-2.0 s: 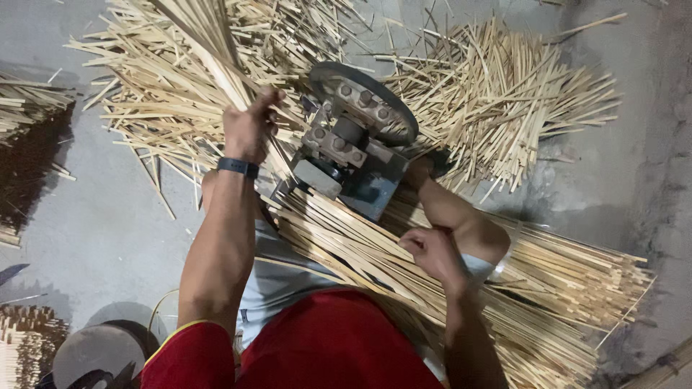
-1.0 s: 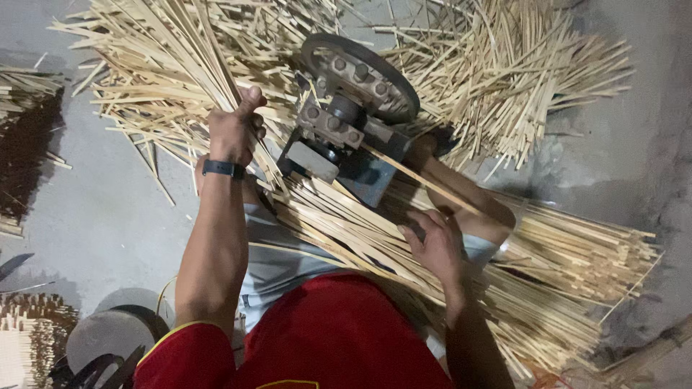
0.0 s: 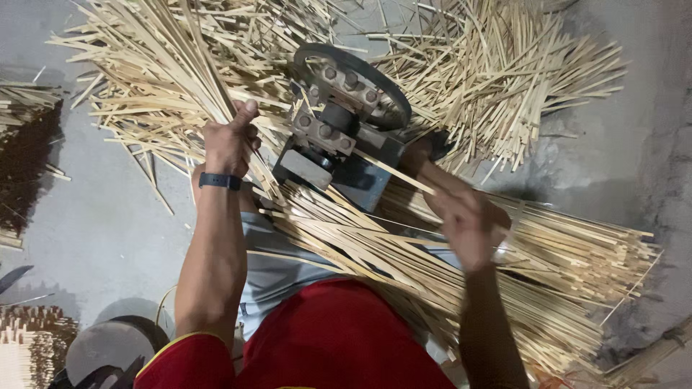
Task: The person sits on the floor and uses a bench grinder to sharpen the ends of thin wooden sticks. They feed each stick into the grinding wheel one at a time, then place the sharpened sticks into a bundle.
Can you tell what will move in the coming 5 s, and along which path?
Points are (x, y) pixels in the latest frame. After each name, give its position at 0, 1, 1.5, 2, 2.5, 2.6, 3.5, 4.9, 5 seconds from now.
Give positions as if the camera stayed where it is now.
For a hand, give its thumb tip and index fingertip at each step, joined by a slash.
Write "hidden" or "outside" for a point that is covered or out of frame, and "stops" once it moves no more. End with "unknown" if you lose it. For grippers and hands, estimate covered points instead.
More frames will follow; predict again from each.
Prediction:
fanned bunch of thin wooden sticks: (203, 86) (198, 81) (218, 84) (98, 69) (351, 100) (336, 94) (207, 64) (213, 78) (210, 77)
thin wooden stick: hidden (427, 188) (253, 99) hidden hidden hidden hidden hidden hidden
thin wooden stick: hidden hidden (434, 200) (386, 166) (351, 197) (371, 191) hidden hidden hidden
thin wooden stick: hidden hidden hidden hidden hidden hidden (414, 246) (452, 204) (450, 201)
left hand: (253, 104)/(247, 108) (238, 92)/(241, 101) (263, 93)/(267, 98) (155, 61)/(160, 59) (307, 194)/(317, 186) (295, 177)/(303, 168) (253, 73)/(260, 80) (264, 96)/(259, 99) (261, 98)/(257, 100)
right hand: (441, 199)/(439, 194) (439, 201)/(443, 191) (431, 206)/(438, 195) (394, 189)/(397, 169) (376, 187)/(367, 169) (405, 190)/(404, 170) (393, 244)/(398, 239) (470, 214)/(472, 211) (472, 210)/(475, 208)

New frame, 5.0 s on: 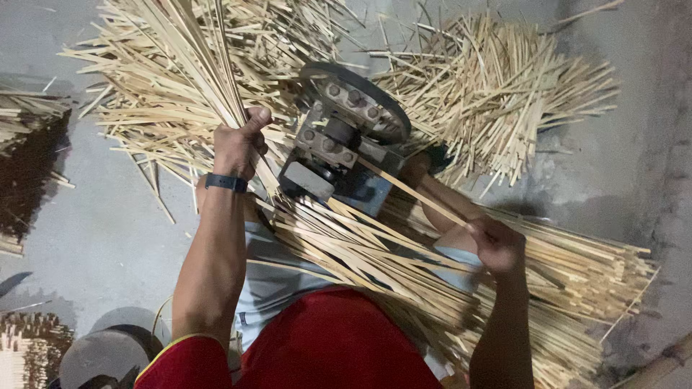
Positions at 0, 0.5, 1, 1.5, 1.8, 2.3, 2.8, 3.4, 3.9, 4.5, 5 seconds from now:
fanned bunch of thin wooden sticks: (218, 92) (219, 83) (127, 55) (177, 76) (158, 95) (165, 110) (176, 114) (216, 98) (202, 100) (222, 81) (134, 67)
thin wooden stick: (449, 214) (282, 119) (234, 100) hidden hidden hidden hidden hidden hidden hidden hidden
thin wooden stick: hidden (426, 203) (395, 188) (438, 180) (444, 215) hidden hidden hidden hidden hidden hidden
thin wooden stick: hidden hidden hidden hidden hidden hidden (422, 244) (410, 195) hidden hidden hidden
thin wooden stick: hidden hidden hidden hidden hidden hidden hidden hidden (448, 228) (270, 106) hidden
left hand: (266, 112)/(262, 115) (264, 100)/(268, 109) (176, 50)/(180, 60) (235, 100)/(238, 103) (212, 107)/(214, 112) (213, 117)/(217, 121) (224, 126)/(226, 130) (262, 116)/(258, 118) (249, 116)/(247, 117) (266, 92)/(271, 100) (169, 61)/(184, 67)
right hand: (470, 223)/(473, 221) (421, 206)/(425, 202) (394, 193)/(392, 182) (483, 210)/(482, 204) (469, 228)/(473, 225) (433, 205)/(431, 202) (408, 240)/(409, 235) (416, 203)/(417, 198) (465, 236)/(467, 233) (423, 215)/(425, 215) (396, 258)/(397, 254)

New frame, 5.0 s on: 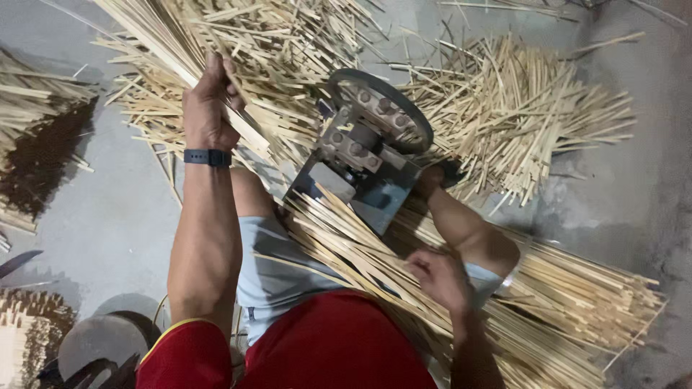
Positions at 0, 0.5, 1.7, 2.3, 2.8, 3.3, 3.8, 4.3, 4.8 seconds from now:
fanned bunch of thin wooden sticks: (178, 59) (202, 79) (206, 79) (251, 81) (161, 58) (112, 83) (210, 95) (268, 111) (245, 131)
thin wooden stick: (422, 268) (461, 224) hidden hidden hidden hidden hidden hidden hidden
thin wooden stick: hidden hidden (468, 249) (429, 204) (282, 98) hidden hidden hidden hidden
thin wooden stick: hidden hidden hidden hidden (433, 231) (353, 194) (400, 203) (461, 225) (417, 197)
left hand: (211, 57)/(223, 64) (217, 90)/(227, 92) (242, 85)/(243, 98) (292, 98)/(296, 107) (190, 47)/(214, 58) (127, 88)/(152, 87) (231, 111)/(253, 125) (289, 147)/(301, 140) (287, 180)/(287, 168)
right hand: (407, 266)/(409, 262) (478, 239)/(489, 240) (491, 259)/(490, 269) (440, 217)/(440, 211) (404, 217)/(409, 195) (381, 210)/(374, 201) (433, 224)/(432, 216) (504, 260)/(506, 261) (425, 202)/(430, 190)

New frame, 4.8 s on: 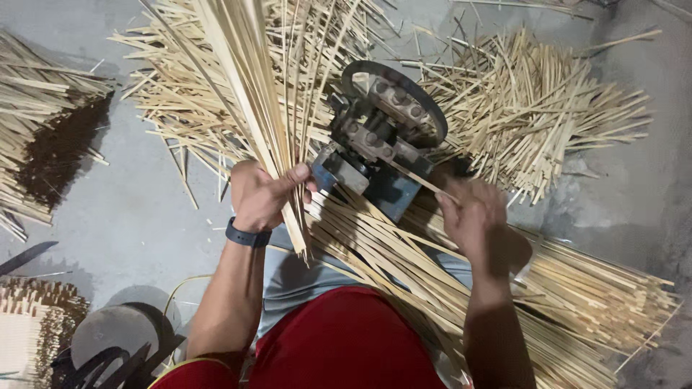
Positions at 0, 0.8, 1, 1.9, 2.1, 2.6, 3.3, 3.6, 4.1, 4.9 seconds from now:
fanned bunch of thin wooden sticks: (265, 119) (327, 137) (287, 131) (209, 111) (213, 114) (191, 115) (268, 74) (198, 55) (192, 67) (255, 98)
thin wooden stick: hidden (448, 116) (509, 126) hidden hidden hidden hidden hidden hidden hidden
thin wooden stick: hidden hidden hidden hidden hidden (481, 218) (303, 97) hidden hidden hidden
thin wooden stick: hidden hidden hidden hidden hidden hidden hidden (434, 256) (446, 245) (401, 168)
left hand: (305, 169)/(304, 158) (341, 223)/(342, 207) (308, 206)/(307, 194) (249, 149)/(259, 152) (251, 151)/(260, 155) (244, 145)/(245, 143) (306, 88)/(312, 98) (235, 48)/(252, 59) (212, 67)/(226, 67) (287, 108)/(288, 119)
right hand: (441, 194)/(447, 182) (476, 111)/(468, 119) outside (421, 187)/(420, 197) (412, 220)/(415, 218) (495, 237)/(497, 230) (420, 245)/(420, 239) (423, 250)/(424, 241) (445, 246)/(444, 245) (424, 243)/(427, 239)

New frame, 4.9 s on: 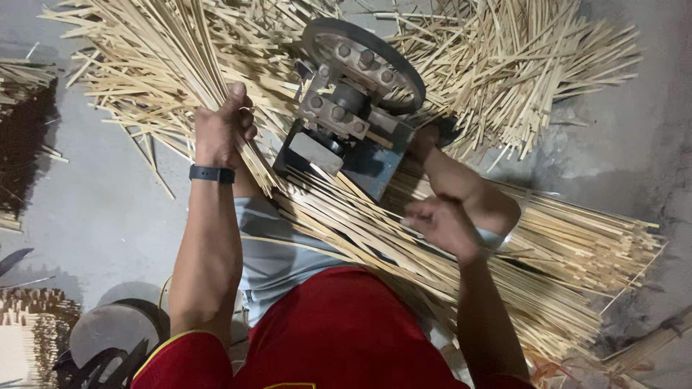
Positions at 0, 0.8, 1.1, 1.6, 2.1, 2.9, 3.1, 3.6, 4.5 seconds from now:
fanned bunch of thin wooden sticks: (200, 76) (230, 54) (220, 45) (155, 43) (202, 50) (140, 23) (182, 35) (179, 25) (217, 45)
thin wooden stick: hidden (433, 172) (268, 77) hidden hidden hidden hidden hidden hidden
thin wooden stick: hidden hidden (419, 240) (460, 210) (443, 180) hidden hidden hidden hidden
thin wooden stick: hidden hidden hidden hidden hidden (447, 178) (410, 158) hidden hidden
thin wooden stick: hidden hidden hidden hidden hidden hidden hidden (409, 239) (432, 173)
left hand: (239, 84)/(244, 96) (272, 71)/(272, 72) (259, 51)/(264, 58) (196, 38)/(211, 61) (255, 68)/(247, 70) (181, 16)/(198, 41) (231, 47)/(231, 64) (226, 29)/(236, 39) (268, 64)/(266, 78)
right hand: (408, 216)/(411, 212) (429, 181)/(434, 169) (402, 232)/(401, 227) (481, 217)/(480, 209) (462, 195)/(461, 184) (459, 188)/(463, 186) (423, 165)/(423, 159) (395, 235)/(394, 231) (439, 186)/(438, 188)

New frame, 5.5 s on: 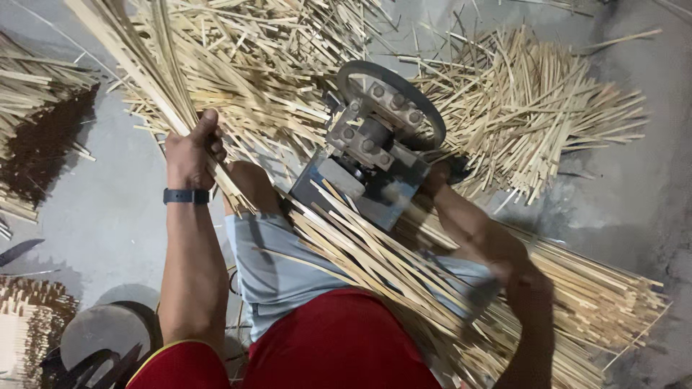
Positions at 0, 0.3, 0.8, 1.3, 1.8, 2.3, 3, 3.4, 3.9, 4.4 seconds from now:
fanned bunch of thin wooden sticks: (168, 97) (180, 97) (263, 74) (274, 72) (255, 86) (201, 97) (407, 145) (599, 193) (574, 139) (574, 139)
loose pile of long wooden sticks: (428, 290) (428, 290) (428, 290) (428, 290) (428, 290) (428, 290) (428, 290) (428, 290) (456, 304) (471, 293)
thin wooden stick: (487, 259) (462, 223) (299, 103) hidden hidden hidden hidden hidden hidden hidden
thin wooden stick: hidden hidden hidden hidden (479, 150) (451, 210) hidden hidden hidden hidden
left hand: (212, 112)/(212, 118) (232, 113)/(224, 116) (298, 91)/(301, 93) (308, 97)/(308, 92) (307, 119)/(304, 118) (254, 117)/(261, 134) (425, 233)/(419, 224) (449, 309)/(454, 238) (371, 268)/(398, 248) (387, 254)/(410, 232)
right hand: (497, 271)/(499, 272) (481, 239)/(487, 239) (418, 254)/(423, 252) (420, 203)/(416, 185) (508, 198)/(503, 196) (473, 221)/(486, 227) (438, 241)/(454, 205) (587, 204)/(574, 203) (420, 266)/(441, 225) (428, 277)/(442, 247)

